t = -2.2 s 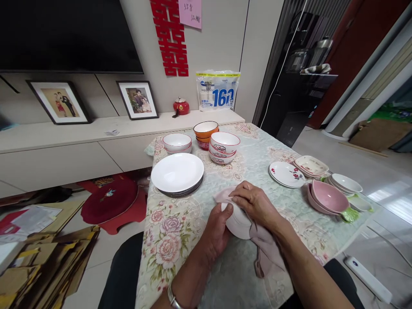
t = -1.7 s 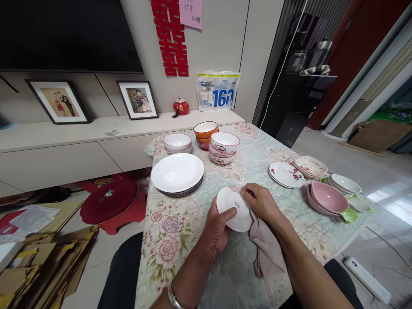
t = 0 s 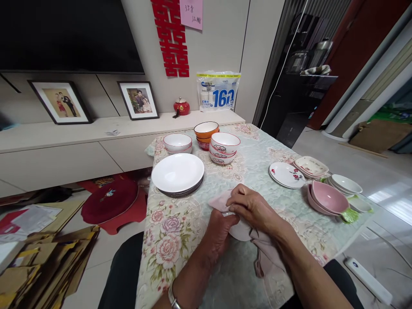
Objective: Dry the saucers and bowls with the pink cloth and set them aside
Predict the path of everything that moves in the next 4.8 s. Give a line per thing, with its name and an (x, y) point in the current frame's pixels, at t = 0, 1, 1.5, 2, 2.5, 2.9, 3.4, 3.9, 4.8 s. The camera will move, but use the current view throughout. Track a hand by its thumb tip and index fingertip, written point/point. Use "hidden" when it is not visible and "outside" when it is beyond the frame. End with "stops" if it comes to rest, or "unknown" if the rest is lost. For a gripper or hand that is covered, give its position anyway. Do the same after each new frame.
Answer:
white saucer with red flowers: (239, 227) (235, 207) (238, 225) (238, 214) (237, 206) (235, 212) (237, 215) (232, 204) (236, 227)
pink cloth: (265, 249) (266, 236) (264, 249) (267, 239) (266, 240) (265, 243) (266, 244) (265, 240) (262, 252)
left hand: (243, 218)/(239, 198) (237, 209)/(231, 192) (245, 214)/(238, 197) (240, 215)/(237, 195) (241, 214)/(235, 193) (241, 217)/(237, 195) (240, 219)/(237, 197) (238, 209)/(231, 192) (244, 218)/(239, 203)
right hand: (232, 203)/(227, 207) (245, 187)/(244, 190) (231, 199)/(225, 202) (242, 189)/(243, 193) (244, 187)/(242, 189) (238, 193)/(233, 194) (237, 194)/(235, 198) (243, 187)/(246, 193) (228, 201)/(223, 203)

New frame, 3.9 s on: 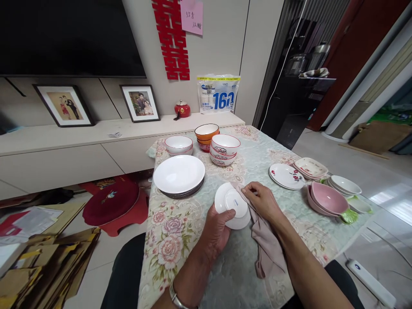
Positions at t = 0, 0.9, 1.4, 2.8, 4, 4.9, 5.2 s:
white saucer with red flowers: (232, 205) (237, 228) (237, 207) (238, 207) (240, 210) (237, 213) (236, 205)
pink cloth: (266, 240) (262, 253) (266, 237) (266, 236) (267, 237) (264, 242) (264, 235)
left hand: (239, 210)/(231, 193) (245, 219)/(240, 203) (241, 213)/(234, 194) (243, 213)/(235, 194) (244, 216)/(238, 194) (246, 216)/(240, 195) (241, 211)/(233, 191)
right hand: (243, 189)/(246, 194) (229, 202)/(224, 204) (246, 187)/(247, 191) (246, 185)/(248, 187) (252, 184)/(252, 186) (238, 194)/(235, 193) (247, 185)/(246, 184)

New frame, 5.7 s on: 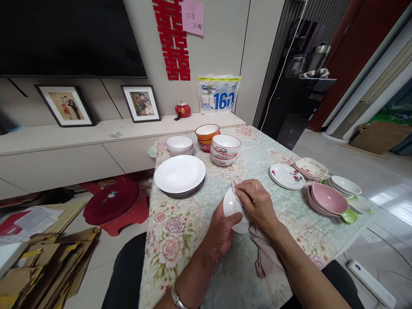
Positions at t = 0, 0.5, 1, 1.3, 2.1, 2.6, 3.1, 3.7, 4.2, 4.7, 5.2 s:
white saucer with red flowers: (235, 209) (238, 211) (238, 213) (235, 204) (237, 212) (237, 204) (236, 207) (232, 195) (229, 197) (235, 194) (230, 198)
pink cloth: (264, 245) (265, 244) (266, 239) (265, 235) (264, 246) (264, 237) (261, 255) (261, 255) (266, 240) (265, 237) (266, 245)
left hand: (248, 214)/(241, 195) (249, 217)/(243, 196) (247, 218)/(243, 197) (240, 210)/(233, 191) (248, 219)/(243, 200) (245, 212)/(237, 191) (248, 215)/(242, 199) (242, 219)/(238, 202) (222, 196)/(219, 184) (228, 196)/(226, 186) (218, 192)/(230, 190)
right hand: (240, 191)/(234, 190) (242, 189)/(237, 189) (242, 191)/(239, 190) (247, 186)/(246, 184) (238, 192)/(233, 192) (247, 183)/(247, 181) (229, 202)/(223, 204) (228, 206)/(223, 210) (247, 190)/(243, 192) (249, 185)/(246, 186) (237, 206)/(231, 201)

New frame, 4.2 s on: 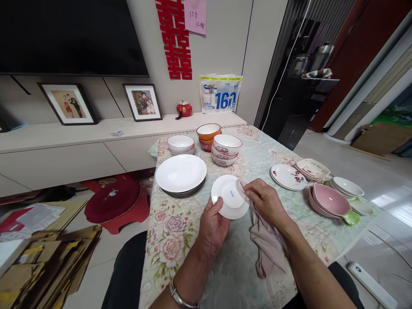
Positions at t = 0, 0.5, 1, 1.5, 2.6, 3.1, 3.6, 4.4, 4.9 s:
white saucer with red flowers: (230, 197) (236, 194) (232, 198) (235, 202) (235, 213) (228, 196) (228, 194) (244, 183) (268, 173)
pink cloth: (267, 240) (266, 238) (268, 245) (266, 234) (265, 253) (268, 248) (270, 243) (268, 236) (268, 236)
left hand: (224, 196)/(220, 184) (229, 196)/(227, 186) (220, 192)/(231, 190) (233, 217)/(226, 186) (244, 228)/(240, 190) (233, 212)/(219, 184) (228, 207)/(214, 183) (233, 203)/(230, 185) (236, 204)/(234, 191)
right hand: (248, 191)/(244, 192) (251, 186)/(247, 186) (239, 206)/(232, 201) (253, 188)/(248, 182) (236, 197)/(229, 196) (241, 202)/(240, 204) (251, 197)/(248, 203) (257, 181)/(260, 190) (276, 179)/(278, 182)

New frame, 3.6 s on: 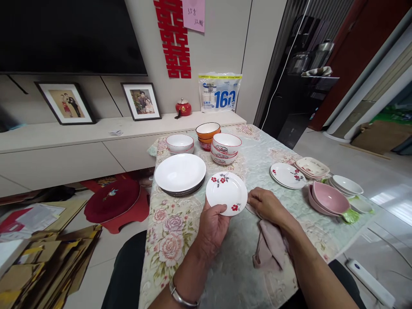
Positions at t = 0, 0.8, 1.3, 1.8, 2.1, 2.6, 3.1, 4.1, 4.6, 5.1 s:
white saucer with red flowers: (227, 193) (243, 183) (267, 172) (285, 175) stops
left hand: (228, 207)/(213, 182) (232, 202)/(229, 184) (235, 204)/(234, 191) (237, 205)/(235, 192) (238, 205)/(236, 192) (239, 207)/(238, 194) (241, 208)/(239, 195) (237, 213)/(235, 199) stops
right hand: (250, 197)/(247, 202) (256, 181)/(259, 189) (275, 178)/(277, 181) (286, 182)/(290, 186) (289, 182)/(292, 186) (289, 188)/(293, 187) (288, 188)/(289, 187) (245, 182)/(244, 179) (235, 142)/(239, 148) (229, 145)/(230, 149)

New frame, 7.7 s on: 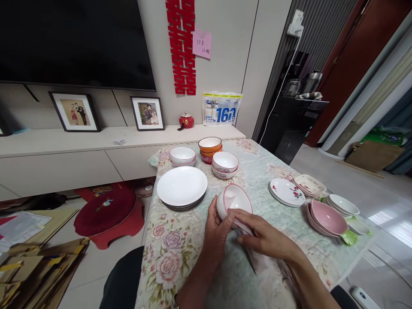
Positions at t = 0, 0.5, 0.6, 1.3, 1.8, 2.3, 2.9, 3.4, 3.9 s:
pink cloth: (254, 251) (238, 236) (233, 236) (225, 211) (229, 210) (250, 184) (232, 208) (236, 207) (232, 211)
white bowl with red rim and pattern: (234, 203) (235, 206) (235, 207) (234, 208) (235, 208) (235, 213) (235, 213) (239, 210) (234, 213)
left hand: (231, 212)/(218, 197) (229, 211)/(220, 198) (225, 210)/(221, 199) (224, 210)/(221, 200) stops
right hand: (239, 239)/(224, 215) (233, 228)/(229, 231) (230, 230)/(226, 232) (233, 239)/(223, 238) (238, 236)/(231, 234) (258, 185)/(251, 177) (230, 255)/(222, 232) (238, 232)/(237, 236) (243, 235)/(233, 235)

